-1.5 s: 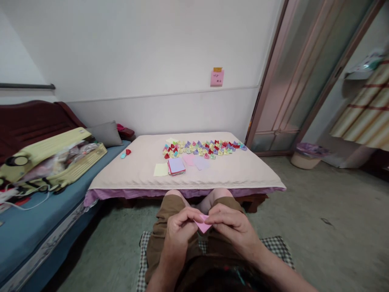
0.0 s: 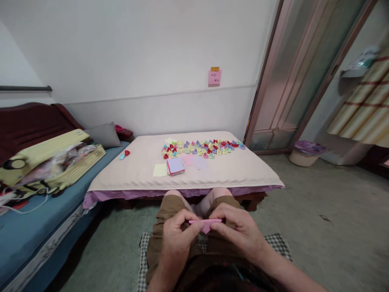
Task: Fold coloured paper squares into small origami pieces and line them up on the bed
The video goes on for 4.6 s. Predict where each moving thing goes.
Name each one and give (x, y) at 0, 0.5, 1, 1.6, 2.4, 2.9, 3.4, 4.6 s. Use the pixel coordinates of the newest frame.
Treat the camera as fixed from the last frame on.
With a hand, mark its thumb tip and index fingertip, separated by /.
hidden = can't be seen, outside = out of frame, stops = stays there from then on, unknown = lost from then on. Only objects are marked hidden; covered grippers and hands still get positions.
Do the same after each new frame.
pink origami paper: (205, 223) (203, 221) (207, 222) (209, 226) (205, 216) (204, 213) (203, 210) (199, 211)
left hand: (203, 221)/(203, 228) (208, 229)/(210, 226) (211, 226)/(217, 224) (206, 222)/(206, 218) (210, 229)/(206, 211) (200, 219)/(205, 212) (197, 217)/(203, 211) (193, 213)/(196, 217)
right hand: (211, 221)/(210, 230) (214, 219)/(215, 228) (213, 225)/(212, 224) (212, 222)/(214, 228) (209, 212)/(207, 211) (207, 208)/(207, 209) unknown

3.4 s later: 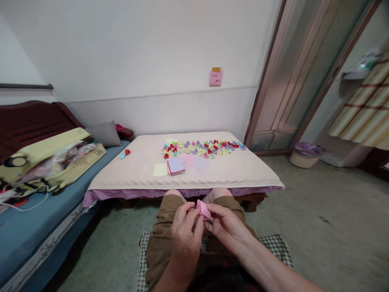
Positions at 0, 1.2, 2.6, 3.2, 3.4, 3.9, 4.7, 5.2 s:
pink origami paper: (204, 210) (199, 211) (202, 218) (204, 225) (205, 226) (203, 223) (205, 226) (206, 229)
left hand: (198, 217)/(203, 210) (193, 213)/(196, 216) (200, 218)/(195, 207) (202, 221)/(197, 209) (204, 223)/(199, 210) (200, 219)/(198, 209) (202, 223)/(202, 212) (202, 225)/(203, 211)

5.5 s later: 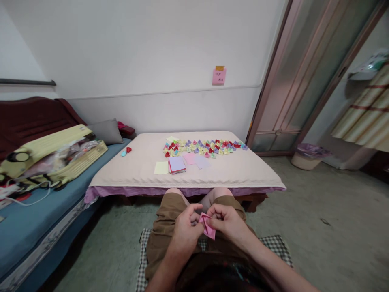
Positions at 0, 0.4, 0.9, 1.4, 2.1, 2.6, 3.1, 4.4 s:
pink origami paper: (208, 226) (203, 218) (201, 212) (203, 219) (203, 218) (203, 221) (202, 219) (194, 209)
left hand: (205, 223)/(204, 208) (201, 216)/(198, 202) (198, 217)/(198, 201) (200, 219)/(200, 202) (200, 221)/(198, 203) (203, 225)/(200, 205) (203, 225)/(202, 205) (195, 211)/(194, 204)
right hand: (206, 220)/(209, 221) (216, 213)/(215, 223) (205, 216)/(207, 224) (212, 215)/(207, 209) (211, 216)/(204, 205) (210, 216)/(203, 206) (210, 215)/(204, 207) (198, 211)/(199, 218)

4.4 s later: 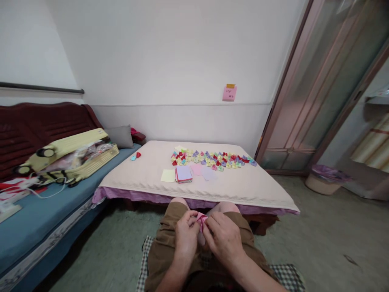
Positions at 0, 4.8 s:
pink origami paper: (202, 220) (226, 169)
right hand: (206, 221)/(206, 229) (210, 206)/(208, 208)

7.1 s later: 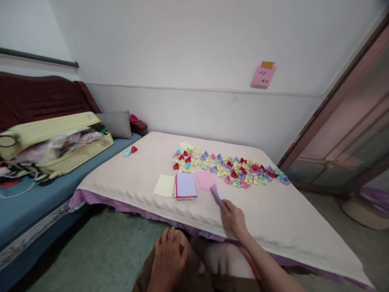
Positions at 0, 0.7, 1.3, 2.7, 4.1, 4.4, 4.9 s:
lavender paper sheet: (217, 195) outside outside outside outside outside hidden
left hand: (181, 246)/(181, 233) outside outside outside unknown
right hand: (222, 204)/(221, 202) outside unknown

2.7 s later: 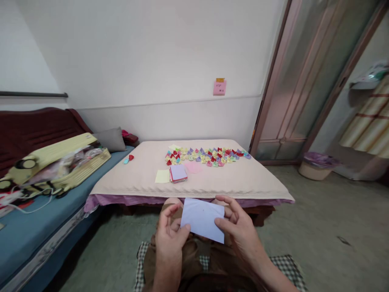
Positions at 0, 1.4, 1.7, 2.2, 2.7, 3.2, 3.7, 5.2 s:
lavender paper sheet: (202, 219) (200, 215) (192, 210) (195, 213) (195, 214) (191, 212) (191, 211) (196, 215)
left hand: (190, 221)/(177, 207) (195, 225)/(196, 233) (181, 219)/(185, 213) (182, 230)/(178, 211) (192, 230)/(192, 218) (193, 229)/(194, 221) (192, 225)/(191, 220) (191, 236)/(196, 229)
right hand: (215, 217)/(218, 198) (214, 213)/(216, 201) (215, 218)/(219, 198) (211, 232)/(201, 225) (208, 231)/(202, 228) (198, 220)/(206, 224) (200, 218)/(205, 209) (209, 232)/(205, 227)

